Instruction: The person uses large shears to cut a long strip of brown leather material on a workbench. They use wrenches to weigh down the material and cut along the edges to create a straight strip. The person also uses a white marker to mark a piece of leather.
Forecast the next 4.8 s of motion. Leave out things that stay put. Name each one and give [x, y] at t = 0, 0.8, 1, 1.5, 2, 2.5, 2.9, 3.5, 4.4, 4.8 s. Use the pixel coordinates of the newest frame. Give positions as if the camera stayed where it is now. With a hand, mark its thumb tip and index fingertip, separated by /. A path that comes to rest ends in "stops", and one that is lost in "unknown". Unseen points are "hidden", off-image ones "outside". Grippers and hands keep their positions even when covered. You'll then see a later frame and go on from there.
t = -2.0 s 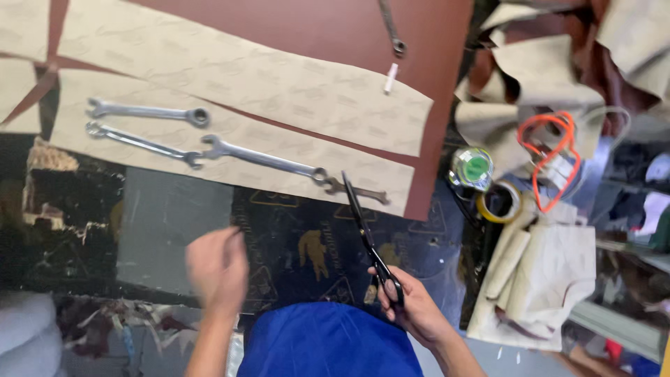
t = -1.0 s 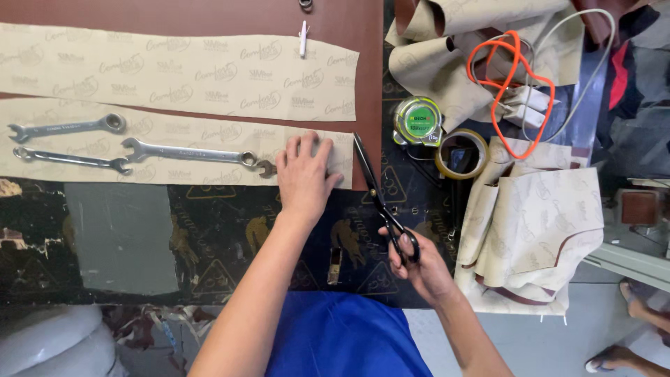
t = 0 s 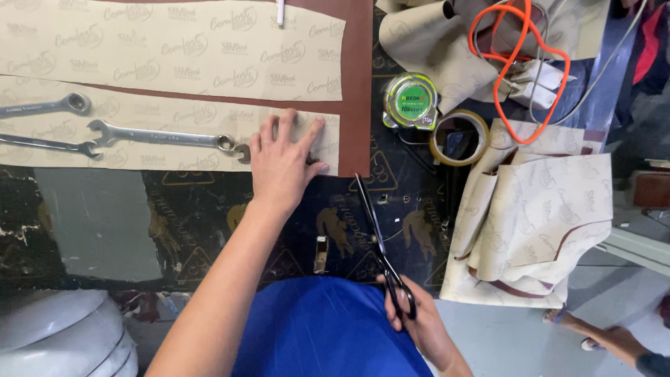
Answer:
large black-handled shears: [380, 249] [350, 224] [350, 222] [350, 216] [348, 202] [351, 194] [379, 192] [417, 126] [413, 125] [398, 117]
left hand: [323, 168]/[320, 119] [326, 169]/[327, 118] [325, 168]/[326, 116] [325, 169]/[323, 113] [323, 169]/[321, 114] [324, 171]/[322, 115] [316, 164]/[320, 116] [307, 169]/[313, 125] [328, 171]/[279, 126] [331, 167]/[280, 125]
right hand: [403, 286]/[381, 275] [349, 266]/[340, 250] [349, 264]/[342, 248] [348, 255]/[340, 239] [347, 241]/[339, 226] [350, 233]/[343, 219] [396, 223]/[381, 217] [466, 141]/[449, 141] [467, 129]/[449, 126] [446, 123]/[429, 122]

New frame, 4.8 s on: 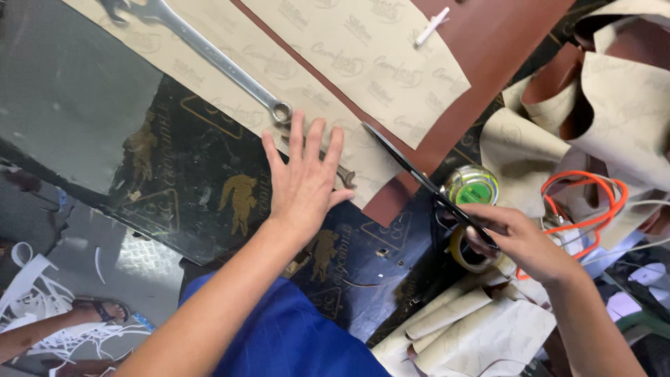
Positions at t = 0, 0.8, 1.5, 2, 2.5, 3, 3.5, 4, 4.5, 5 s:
large black-handled shears: [433, 190] [418, 175] [394, 155] [379, 143] [352, 121] [329, 99] [298, 79] [265, 47] [253, 40] [286, 61]
left hand: [351, 196]/[336, 127] [353, 197]/[332, 133] [350, 195]/[329, 134] [267, 107]/[250, 75] [167, 7]/outside [164, 7]/outside [157, 5]/outside [154, 3]/outside outside outside
right hand: [471, 229]/[453, 213] [450, 215]/[434, 202] [427, 187]/[410, 177] [414, 179]/[406, 167] [381, 155]/[370, 143] [352, 123]/[345, 117] [312, 105]/[310, 99] [275, 78]/[280, 77] [257, 64]/[269, 68] [297, 87]/[305, 83]

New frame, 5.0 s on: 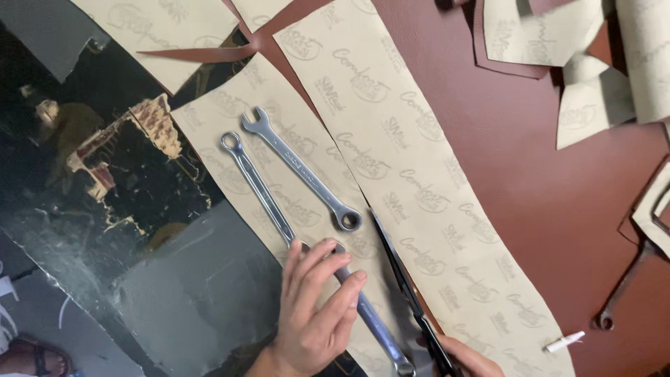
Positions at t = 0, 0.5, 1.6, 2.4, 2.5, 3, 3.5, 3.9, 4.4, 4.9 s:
large black-handled shears: [416, 306] [389, 288] [378, 245] [373, 226] [371, 222] [373, 201] [368, 185] [370, 181] [365, 163] [382, 170]
left hand: [352, 288]/[360, 266] [290, 131]/[281, 103] [282, 125]/[274, 97] [281, 124]/[273, 94] [281, 124]/[271, 94] [283, 120]/[270, 91] [282, 117]/[270, 89] [283, 117]/[270, 87] [284, 117]/[273, 88] [289, 123]/[274, 92]
right hand: [437, 360]/[429, 335] [408, 345]/[403, 320] [396, 302]/[393, 275] [400, 279]/[387, 258] [398, 281]/[388, 258] [402, 254]/[392, 232] [400, 234]/[390, 221] [403, 233]/[393, 218] [405, 215]/[387, 193] [419, 228]/[410, 206]

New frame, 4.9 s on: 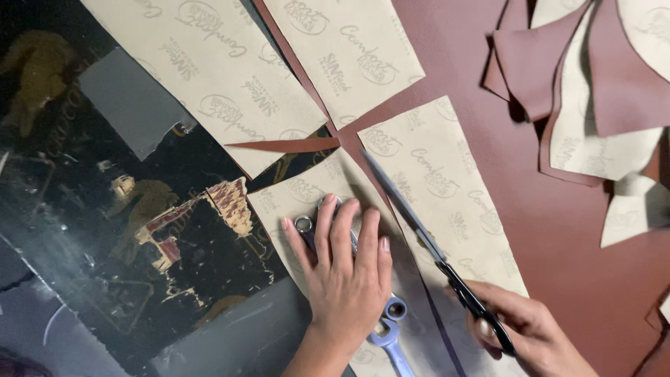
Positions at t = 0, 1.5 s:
large black-handled shears: [438, 256] outside
left hand: [383, 242]/[370, 211] [398, 272]/[417, 271]
right hand: [481, 326]/[465, 294] outside

